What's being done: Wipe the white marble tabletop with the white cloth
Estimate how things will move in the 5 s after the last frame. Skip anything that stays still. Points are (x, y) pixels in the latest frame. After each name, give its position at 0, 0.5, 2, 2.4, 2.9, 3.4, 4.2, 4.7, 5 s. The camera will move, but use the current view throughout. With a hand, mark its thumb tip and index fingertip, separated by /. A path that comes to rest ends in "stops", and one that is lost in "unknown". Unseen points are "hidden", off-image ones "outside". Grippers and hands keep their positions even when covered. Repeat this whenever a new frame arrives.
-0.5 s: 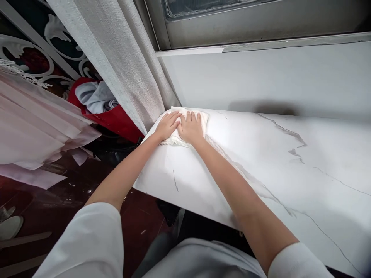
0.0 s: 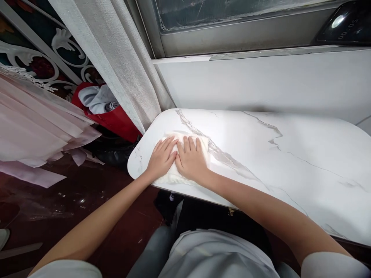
white cloth: (180, 158) (187, 172) (206, 117) (210, 131) (217, 177) (233, 187) (237, 123) (240, 118) (243, 125)
left hand: (175, 151)/(178, 141) (179, 161)/(182, 150) (204, 110)/(205, 106) (208, 123)/(209, 117) (215, 167)/(216, 153) (229, 176)/(229, 160) (236, 115)/(236, 110) (238, 111)/(238, 106) (241, 117)/(241, 111)
right hand: (176, 155)/(178, 141) (182, 166)/(182, 150) (208, 111)/(206, 106) (212, 125)/(211, 116) (219, 171)/(215, 153) (234, 181)/(229, 160) (240, 118)/(236, 110) (243, 112)/(239, 107) (245, 119)/(242, 112)

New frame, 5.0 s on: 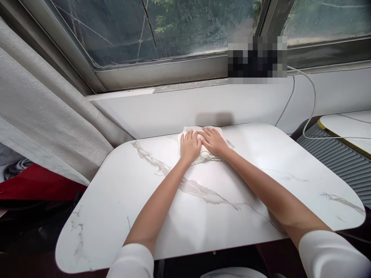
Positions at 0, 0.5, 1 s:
white cloth: (202, 144) (221, 185) (255, 223)
left hand: (198, 138)/(197, 132) (217, 174)/(212, 161) (252, 212)/(244, 186)
right hand: (202, 139)/(198, 133) (221, 176)/(213, 162) (254, 214)/(251, 189)

